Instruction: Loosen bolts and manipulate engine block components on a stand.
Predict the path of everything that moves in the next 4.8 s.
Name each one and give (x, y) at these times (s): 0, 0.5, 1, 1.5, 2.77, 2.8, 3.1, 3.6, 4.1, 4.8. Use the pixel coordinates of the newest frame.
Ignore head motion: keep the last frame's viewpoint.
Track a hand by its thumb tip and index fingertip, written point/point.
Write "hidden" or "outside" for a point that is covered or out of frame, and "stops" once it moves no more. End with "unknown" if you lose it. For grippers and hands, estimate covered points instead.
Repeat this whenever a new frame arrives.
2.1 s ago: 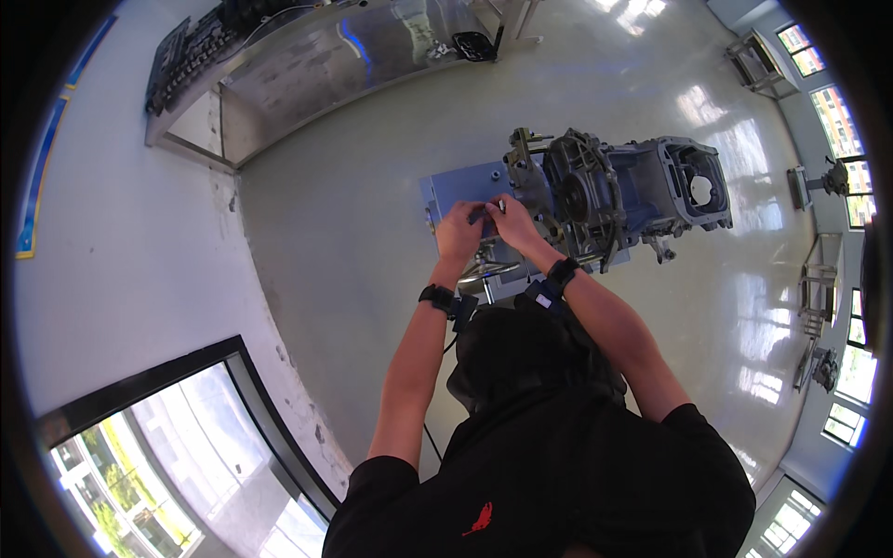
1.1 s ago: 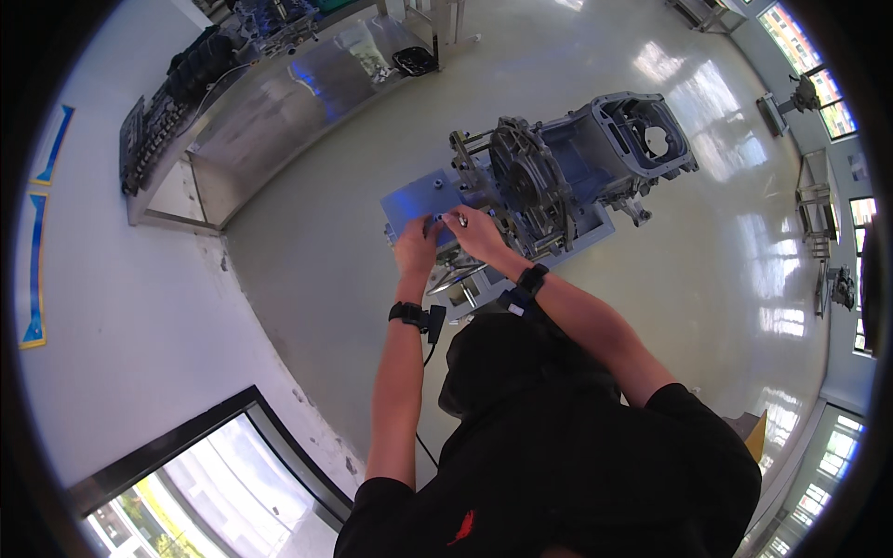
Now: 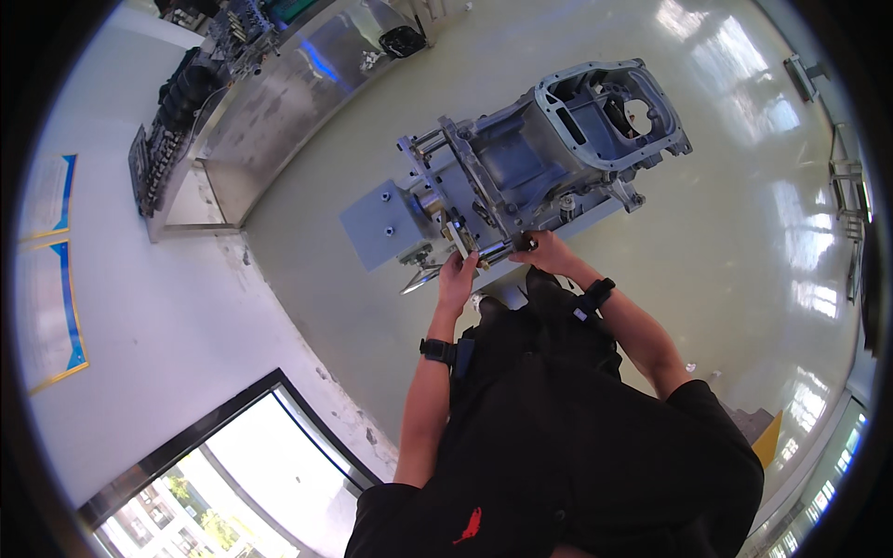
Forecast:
small chrome socket: (530, 243) (533, 242) (529, 249) (530, 246) (536, 246) (536, 245) (536, 244) (642, 208) (686, 137) (676, 126)
chrome combination wrench: (580, 271) (582, 250) (577, 256) (577, 254) hidden hidden hidden (635, 256) (702, 190) (687, 167)
left hand: (473, 257)/(476, 263) (473, 255)/(476, 264) (472, 255)/(472, 263) (460, 260)/(463, 268) (488, 254)/(481, 256) (491, 255)/(482, 255) (483, 262)/(470, 261) (512, 234)/(501, 235) (513, 198)/(484, 211) (482, 188)/(471, 208)
right hand: (516, 256)/(525, 249) (520, 253)/(528, 238) (520, 253)/(526, 241) (520, 252)/(528, 238) (523, 255)/(530, 235) (523, 256)/(529, 235) (519, 251)/(530, 248) (626, 196)/(624, 203) (676, 127)/(679, 128) (662, 123)/(659, 131)

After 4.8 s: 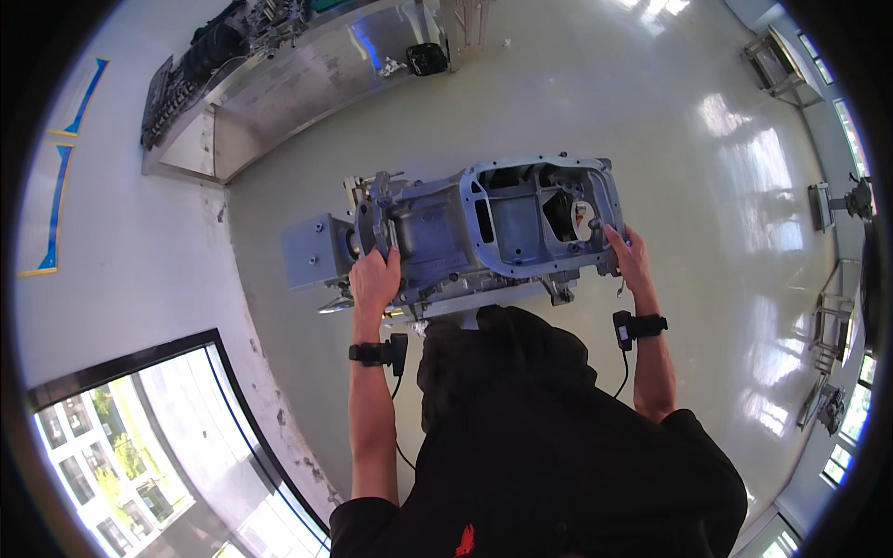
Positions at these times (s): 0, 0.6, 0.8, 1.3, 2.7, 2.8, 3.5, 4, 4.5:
small chrome socket: (627, 239) (627, 239) (625, 241) hidden (234, 377) (227, 352) (205, 172) (264, 17) outside
chrome combination wrench: (621, 285) (620, 285) (618, 285) (627, 287) (234, 325) (220, 304) (236, 187) (280, 126) (394, 19)
left hand: (396, 249)/(385, 263) (394, 253)/(382, 261) (391, 253)/(381, 262) (364, 269)/(377, 281) (230, 376)/(237, 374) (224, 353)/(231, 353) (210, 167)/(216, 165) (264, 19)/(270, 14) outside
right hand: (610, 232)/(607, 238) (613, 231)/(609, 241) (612, 232)/(609, 243) (635, 229)/(625, 239) (234, 331)/(230, 324) (220, 313)/(217, 305) (237, 171)/(242, 167) (291, 113)/(297, 108) (402, 12)/(406, 9)

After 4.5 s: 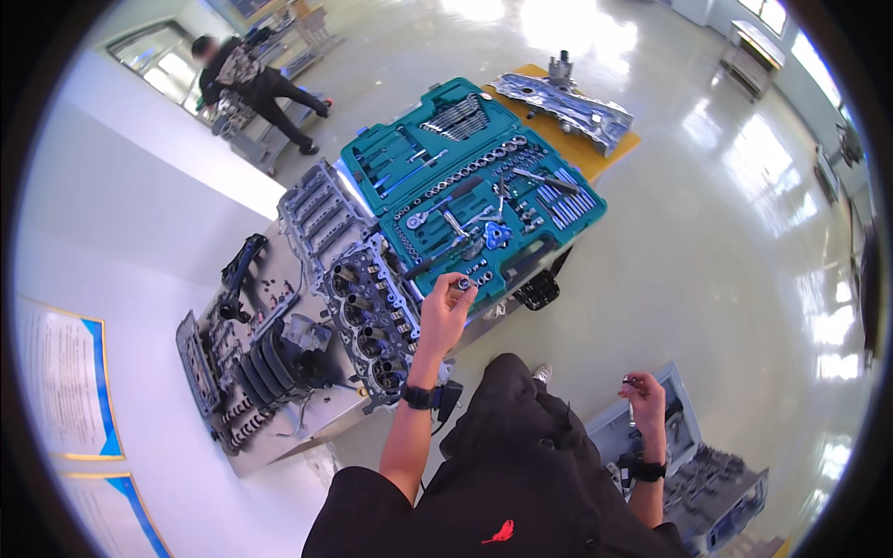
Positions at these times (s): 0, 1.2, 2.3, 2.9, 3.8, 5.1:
chrome combination wrench: (631, 407) (551, 133) (485, 140) (457, 134) (457, 137) hidden
left hand: (472, 291)/(462, 282) (424, 205)/(421, 206) (459, 158)/(451, 160) (462, 173)/(447, 169) (459, 173)/(447, 170) (693, 360)/(686, 364)
right hand: (632, 388)/(633, 378) (545, 114)/(543, 109) (507, 128)/(505, 128) (471, 126)/(467, 126) (475, 130)/(467, 129) (637, 265)/(629, 267)

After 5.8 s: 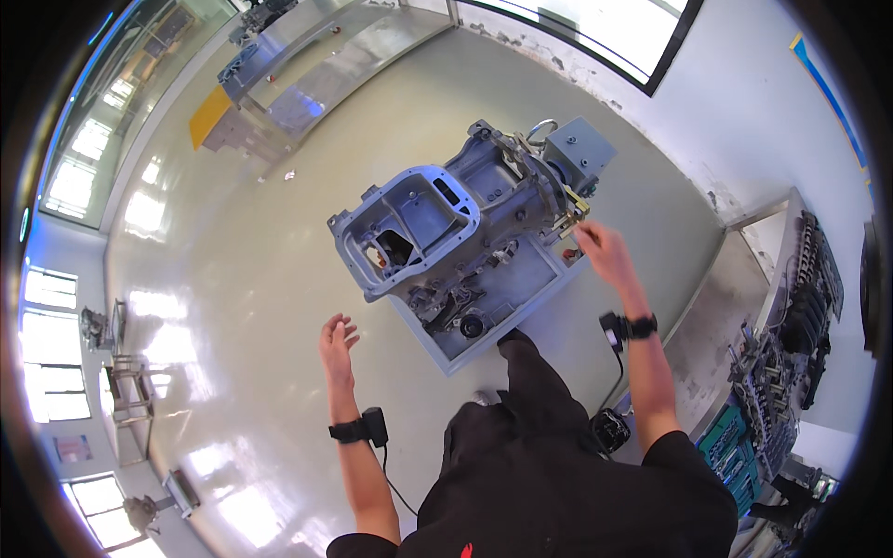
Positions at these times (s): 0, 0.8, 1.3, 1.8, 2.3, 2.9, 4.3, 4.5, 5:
cast aluminium crankcase housing: (440, 216) (439, 224) (438, 219) (448, 222) (466, 311) (503, 400) (602, 315) (611, 308) (628, 306)
left hand: (340, 322)/(343, 314) (359, 273)/(358, 289) (350, 277)/(348, 295) (348, 286)/(349, 310) (367, 315)/(356, 329) (428, 335)/(413, 341) (591, 252)/(579, 246) (605, 249)/(594, 244) (614, 259)/(605, 257)
right hand: (577, 221)/(577, 222) (516, 168)/(526, 165) (517, 155)/(526, 155) (535, 179)/(544, 181) (561, 309)/(572, 311) (560, 452)/(564, 459) (598, 387)/(599, 396) (606, 379)/(605, 388) (634, 369)/(636, 375)

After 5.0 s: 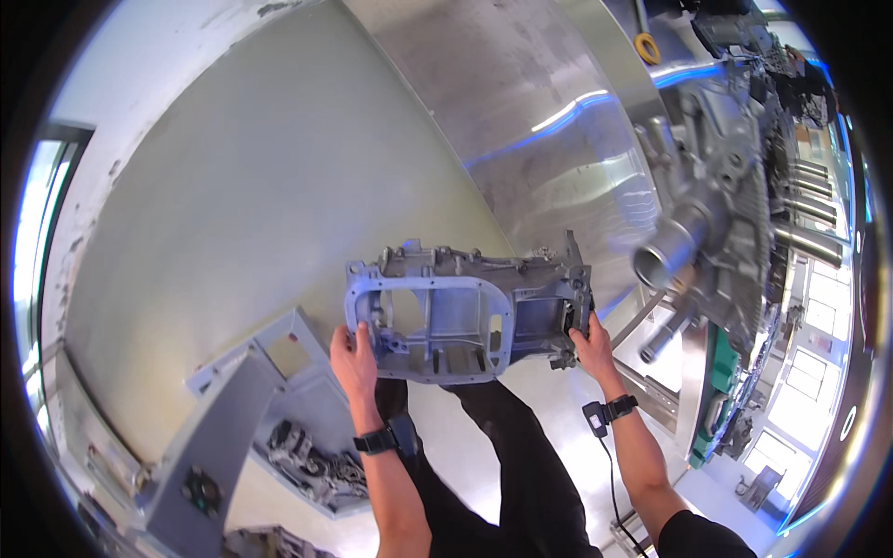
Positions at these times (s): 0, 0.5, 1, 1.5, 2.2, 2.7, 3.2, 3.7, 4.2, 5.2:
cast aluminium crankcase housing: (467, 314) (457, 283) (507, 311) (534, 285) (534, 266) (544, 265) (554, 269) (541, 264) (587, 298) (587, 298)
left hand: (366, 330)/(360, 339) (372, 253)/(353, 253) (382, 187)/(356, 182) (443, 138)/(430, 131) (441, 135)/(430, 133) (434, 131)/(426, 121) (432, 125)/(426, 116) (459, 133)/(461, 116) (448, 219)/(452, 211) (467, 546)/(477, 537)
right hand: (579, 337)/(588, 328) (534, 307)/(540, 308) (538, 295)/(542, 295) (550, 297)/(551, 299) (544, 293)/(542, 295) (541, 289)/(542, 290) (575, 280)/(570, 283) (567, 274)/(567, 278) (583, 285)/(589, 283) (564, 432)/(562, 435)

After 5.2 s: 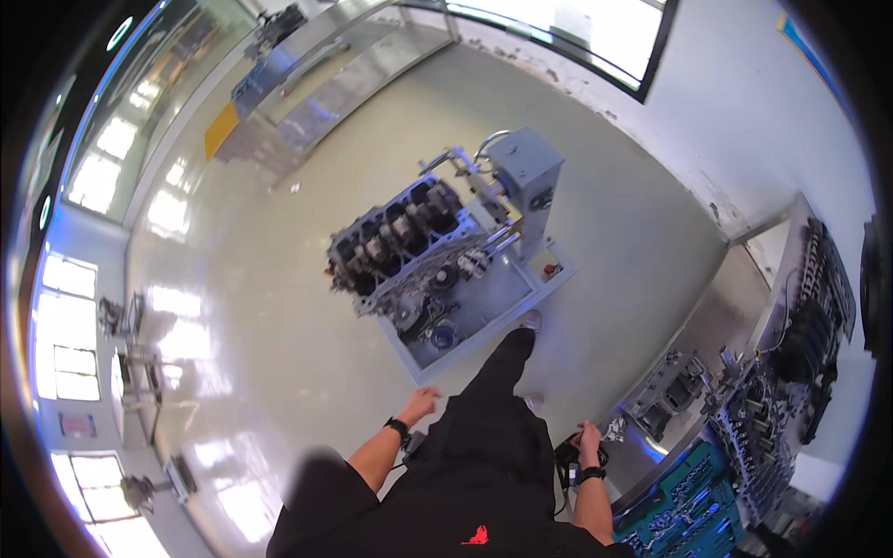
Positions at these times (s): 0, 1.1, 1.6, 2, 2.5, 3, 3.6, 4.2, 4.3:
left hand: (435, 393)/(441, 402) (349, 457)/(369, 469) (320, 438)/(334, 439) (272, 401)/(278, 400) (271, 348)/(279, 346) (249, 337)/(253, 341) (280, 196)/(286, 198) (332, 223)/(335, 227) (333, 207)/(336, 210)
right hand: (589, 425)/(580, 430) (518, 397)/(518, 412) (460, 340)/(458, 351) (421, 451)/(425, 455) (380, 401)/(388, 398) (261, 241)/(267, 225) (197, 238)/(199, 232) (220, 372)/(221, 380) (232, 371)/(234, 377)

